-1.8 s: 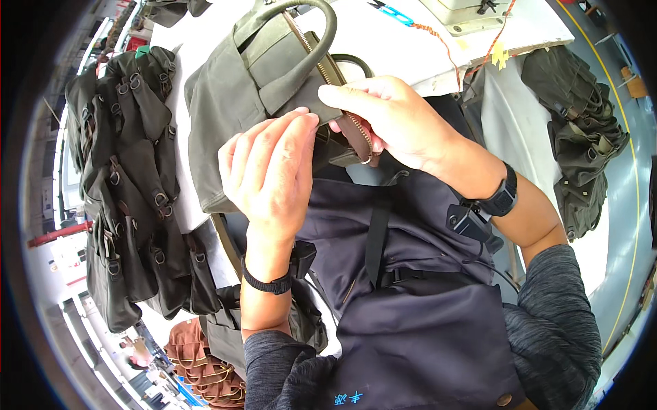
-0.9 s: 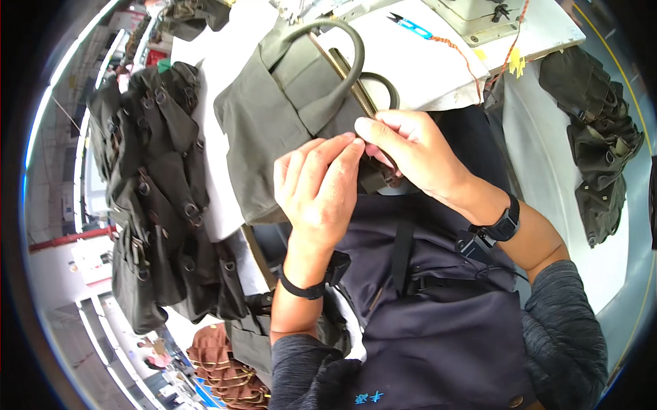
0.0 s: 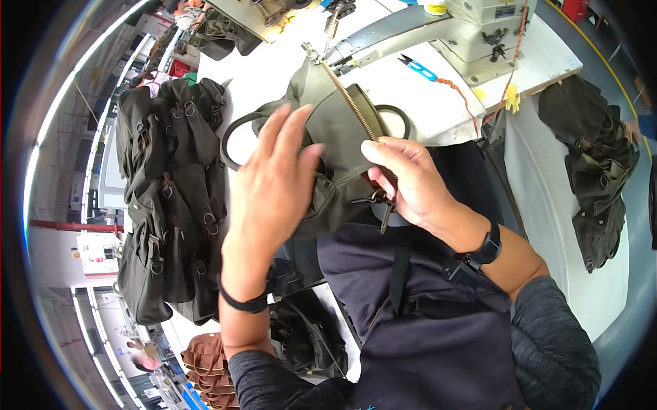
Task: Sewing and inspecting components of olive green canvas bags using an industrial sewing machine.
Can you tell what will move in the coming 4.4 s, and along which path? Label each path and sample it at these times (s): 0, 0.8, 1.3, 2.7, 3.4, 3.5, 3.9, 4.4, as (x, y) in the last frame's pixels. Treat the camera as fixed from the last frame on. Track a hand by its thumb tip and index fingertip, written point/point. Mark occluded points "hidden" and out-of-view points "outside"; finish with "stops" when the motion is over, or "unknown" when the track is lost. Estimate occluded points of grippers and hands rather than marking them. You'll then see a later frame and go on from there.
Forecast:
olive green canvas zipper bag with handles: (326, 149) (309, 110) (301, 106) (280, 103) (273, 98) stops
left hand: (308, 151)/(301, 125) (353, 133)/(330, 95) (345, 104)/(321, 73) (329, 103)/(321, 84) (322, 95)/(321, 86) (323, 94)/(322, 85) (321, 87)/(317, 78) (319, 79)/(315, 71)
right hand: (366, 145)/(365, 162) (364, 143)/(374, 172) (353, 114)/(362, 140) (327, 82)/(325, 99) (333, 79)/(332, 95) (333, 77)/(331, 91) (329, 72)/(327, 85) (439, 60)/(457, 73)

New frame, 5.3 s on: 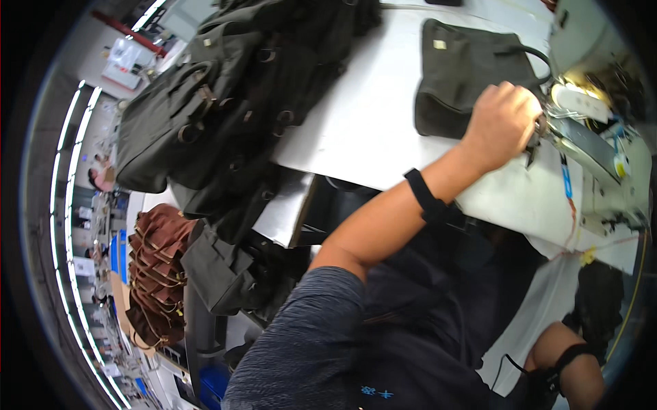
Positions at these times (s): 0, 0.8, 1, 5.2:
olive green canvas zipper bag with handles: (469, 80) (469, 95) (471, 94) (474, 75)
left hand: (528, 120)/(533, 113) (519, 107)/(522, 95) (515, 105)/(520, 94) (520, 111)/(528, 109)
right hand: (578, 267)/(550, 282) (601, 243)/(579, 290) (584, 237)/(564, 279) unknown

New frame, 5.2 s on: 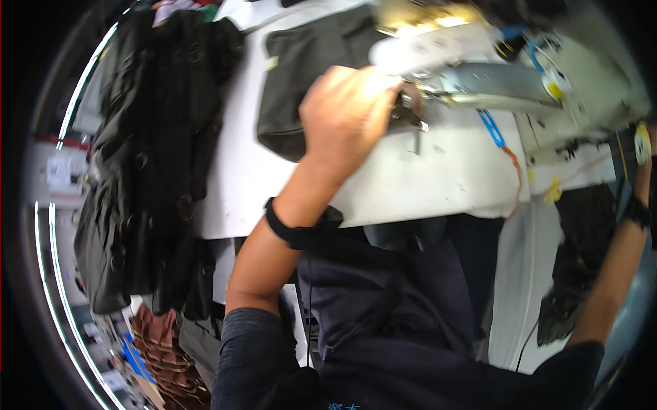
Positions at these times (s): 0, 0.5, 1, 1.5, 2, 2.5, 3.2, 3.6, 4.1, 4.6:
olive green canvas zipper bag with handles: (313, 80) (317, 68) (339, 102) (326, 105) (365, 192) (376, 189) (373, 191) (379, 189) (387, 183) (397, 184)
left hand: (389, 87)/(394, 82) (391, 91)/(395, 81) (380, 75)/(380, 59) (374, 74)/(381, 65) (373, 117)/(396, 101) (383, 111)/(377, 91) (377, 100)/(367, 100) (361, 99)/(359, 80) (390, 97)/(382, 48) (404, 102)/(386, 72)

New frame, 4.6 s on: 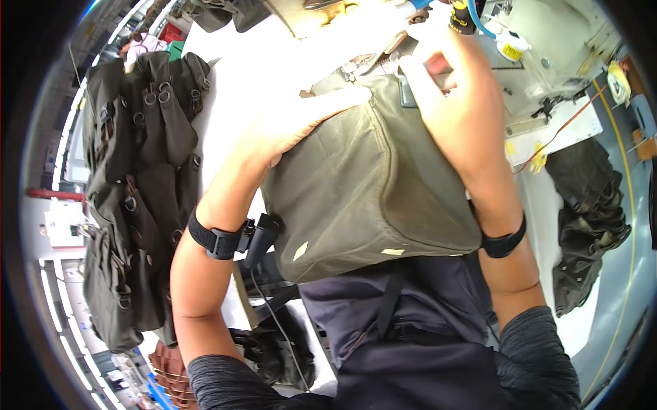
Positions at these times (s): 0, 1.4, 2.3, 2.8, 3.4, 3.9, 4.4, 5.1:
olive green canvas zipper bag with handles: (364, 184) (339, 180) (313, 146) (290, 115) (287, 120) (282, 124) (281, 123) (288, 128)
left hand: (356, 102)/(334, 77) (330, 95)/(325, 56) (278, 205)/(313, 158) (329, 142)/(334, 101) (348, 92)/(329, 86) (364, 136)/(351, 114) (347, 138)/(341, 121) (361, 135)/(346, 104)
right hand: (402, 70)/(414, 30) (360, 74)/(372, 62) (365, 134)/(356, 121) (355, 148)/(366, 140) (353, 160)/(362, 143) (364, 166)/(363, 150) (370, 131)/(363, 111) (374, 127)/(350, 109)

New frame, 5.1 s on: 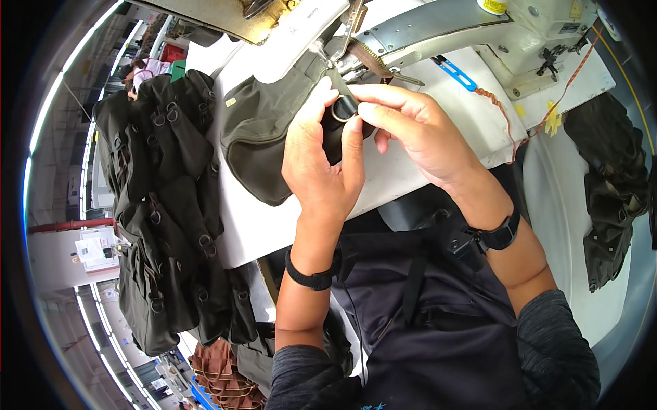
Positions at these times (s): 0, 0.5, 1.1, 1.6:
left hand: (356, 119)/(332, 92) (352, 107)/(326, 89) (336, 94)/(325, 92) (333, 90)/(322, 88)
right hand: (365, 108)/(341, 95) (362, 100)/(343, 88) (357, 87)/(355, 76) (358, 87)/(353, 75)

